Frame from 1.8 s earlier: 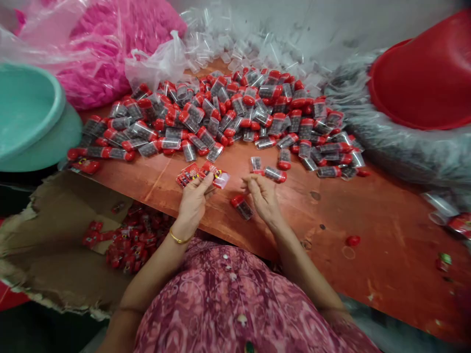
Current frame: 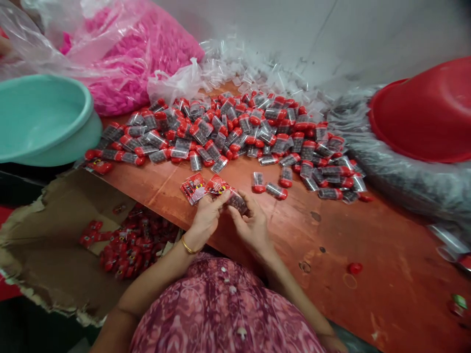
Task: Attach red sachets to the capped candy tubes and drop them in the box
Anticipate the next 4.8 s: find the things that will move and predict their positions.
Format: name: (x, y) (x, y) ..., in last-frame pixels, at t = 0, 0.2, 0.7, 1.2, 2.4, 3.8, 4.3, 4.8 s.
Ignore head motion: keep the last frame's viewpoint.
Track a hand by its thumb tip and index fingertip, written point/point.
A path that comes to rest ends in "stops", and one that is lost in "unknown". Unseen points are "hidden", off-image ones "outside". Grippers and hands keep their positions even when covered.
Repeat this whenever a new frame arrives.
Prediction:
red-capped candy tube: (235, 201) (232, 197) (233, 199) (222, 189) (105, 226) hidden hidden hidden
red-capped candy tube: (258, 182) (258, 182) (258, 182) (258, 182) (257, 179) (245, 186) (245, 186) (248, 199)
red printed sachet: (219, 187) (218, 186) (220, 187) (218, 183) (104, 223) hidden hidden hidden
red printed sachet: hidden hidden hidden hidden hidden (212, 183) (206, 196) (216, 188)
left hand: (234, 190)/(229, 192) (233, 192)/(228, 193) (241, 199)/(235, 200) (229, 187)/(229, 195) (124, 232)/(115, 236) (222, 192)/(223, 198) (211, 192)/(207, 195) (217, 184)/(216, 189)
right hand: (233, 207)/(235, 192) (234, 204)/(233, 203) (232, 206)/(230, 204) (227, 203)/(225, 194) (256, 183)/(255, 175) (224, 190)/(221, 198) (233, 192)/(223, 191) (248, 205)/(243, 202)

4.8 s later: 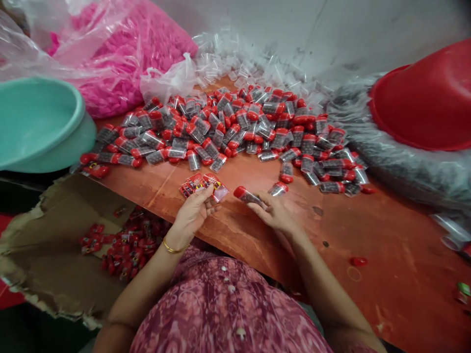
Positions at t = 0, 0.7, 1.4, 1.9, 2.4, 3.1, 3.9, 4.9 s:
red-capped candy tube: (248, 197) (239, 213) (235, 203) (230, 200) (226, 195) (105, 233) hidden hidden
red-capped candy tube: (277, 189) (277, 189) (277, 189) (277, 189) (277, 189) (278, 189) (252, 191) (252, 191)
red printed sachet: (215, 187) (219, 193) (217, 187) (212, 191) (218, 189) (104, 231) hidden hidden
red printed sachet: hidden hidden hidden hidden hidden hidden (201, 182) (219, 187)
left hand: (216, 183)/(215, 188) (221, 189)/(219, 198) (231, 196)/(223, 191) (225, 190)/(226, 196) (230, 190)/(230, 199) (127, 229)/(116, 241) (201, 186)/(202, 180) (221, 188)/(222, 196)
right hand: (248, 203)/(243, 200) (240, 211)/(239, 215) (238, 204)/(233, 205) (229, 201)/(227, 205) (230, 202)/(229, 208) (275, 186)/(284, 184) (215, 189)/(213, 185) (227, 180)/(226, 193)

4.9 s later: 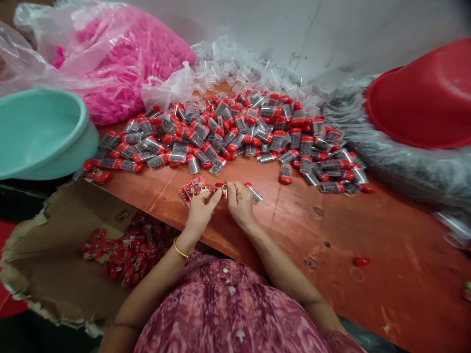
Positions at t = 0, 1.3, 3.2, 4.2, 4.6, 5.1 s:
red-capped candy tube: (253, 192) (241, 208) hidden hidden hidden hidden
red-capped candy tube: (286, 174) (286, 174) (284, 172) (255, 194) stops
red printed sachet: hidden hidden (204, 189) (216, 197) (218, 196) (209, 178)
left hand: (222, 191)/(222, 199) (222, 189)/(220, 194) (120, 240)/(114, 239) (208, 192)/(206, 183) (214, 192)/(215, 191) (207, 183)/(203, 172)
right hand: (227, 183)/(226, 196) (240, 209)/(239, 214) (277, 176)/(276, 171) (211, 190)/(215, 186) (222, 192)/(221, 190) (214, 178)/(217, 193)

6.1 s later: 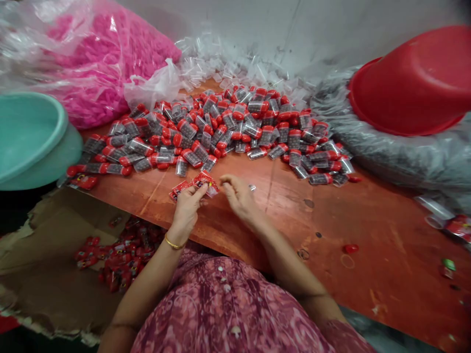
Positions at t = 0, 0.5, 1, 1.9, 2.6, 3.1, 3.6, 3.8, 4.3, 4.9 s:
red-capped candy tube: (250, 188) (243, 196) (229, 211) (225, 202) (215, 196) (208, 195) (91, 239) hidden hidden hidden
red-capped candy tube: (258, 153) (258, 153) (258, 153) (258, 153) (258, 153) (258, 153) (254, 154) (244, 170) (239, 180) (241, 180)
red printed sachet: (208, 183) (205, 186) (208, 188) (208, 187) (202, 186) (202, 190) (92, 237) hidden hidden hidden
red printed sachet: hidden hidden hidden hidden hidden hidden (201, 189) (201, 189) (202, 182) (210, 176)
left hand: (211, 183)/(206, 190) (209, 185)/(205, 191) (212, 187)/(210, 194) (218, 191)/(213, 192) (216, 186)/(213, 191) (216, 190)/(214, 191) (110, 243)/(102, 249) (119, 232)/(112, 227) (202, 186)/(206, 183) (210, 183)/(212, 186)
right hand: (226, 184)/(220, 181) (243, 203)/(244, 194) (234, 217)/(227, 203) (226, 211)/(226, 194) (215, 205)/(214, 191) (216, 205)/(214, 194) (250, 155)/(258, 152) (242, 176)/(245, 166) (222, 194)/(220, 190) (214, 185)/(207, 190)

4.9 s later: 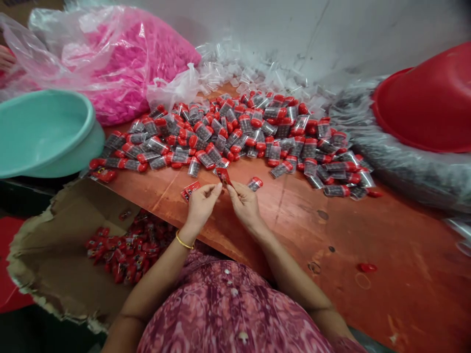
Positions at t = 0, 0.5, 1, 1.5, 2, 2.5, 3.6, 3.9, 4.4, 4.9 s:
red-capped candy tube: (254, 184) (254, 184) (253, 186) (249, 208) (239, 212) (235, 210) (230, 200) (248, 198) (251, 219) hidden
red-capped candy tube: (282, 169) (282, 169) (282, 169) (282, 169) (282, 169) (282, 169) (282, 169) (282, 169) (282, 169) (271, 172)
red printed sachet: (223, 177) (222, 190) (219, 190) (219, 196) (219, 199) (221, 194) (215, 190) (226, 185) (233, 210) hidden
left hand: (224, 185)/(225, 188) (227, 194)/(228, 203) (218, 182)/(215, 189) (219, 186)/(218, 194) (223, 189)/(222, 200) (228, 197)/(225, 201) (233, 194)/(231, 195) (249, 190)/(247, 194) (267, 224)/(259, 223) (131, 247)/(125, 241)
right hand: (228, 187)/(220, 191) (228, 190)/(228, 203) (246, 188)/(257, 183) (246, 210)/(244, 214) (235, 216)/(235, 222) (231, 215)/(234, 222) (230, 202)/(232, 204) (257, 204)/(247, 202) (255, 222)/(267, 225) (268, 177)/(269, 168)

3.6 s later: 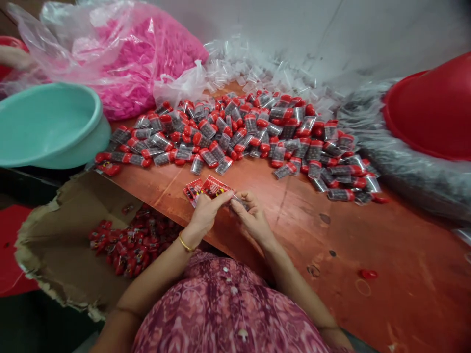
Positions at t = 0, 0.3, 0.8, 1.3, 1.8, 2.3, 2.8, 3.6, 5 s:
red-capped candy tube: (232, 198) (250, 197) (252, 218) hidden hidden hidden hidden hidden hidden
red-capped candy tube: (285, 171) (285, 171) (285, 171) (274, 172) (251, 183) (254, 182) (254, 182) (254, 182) (259, 198)
red printed sachet: (217, 188) (232, 184) (241, 211) hidden hidden hidden hidden hidden hidden
red printed sachet: hidden hidden hidden hidden hidden hidden (200, 185) (212, 180) (225, 183)
left hand: (235, 192)/(233, 194) (251, 189)/(249, 193) (268, 224)/(260, 222) (133, 240)/(127, 234) (198, 188)/(198, 187) (203, 183)/(203, 182) (194, 193)/(192, 181) (196, 193)/(185, 178) (226, 177)/(224, 185)
right hand: (231, 201)/(234, 202) (258, 204)/(249, 201) (256, 222)/(267, 226) (271, 177)/(273, 169) (246, 192)/(247, 179) (248, 190)/(253, 177) (203, 196)/(200, 188) (216, 183)/(214, 183) (255, 199)/(252, 197)

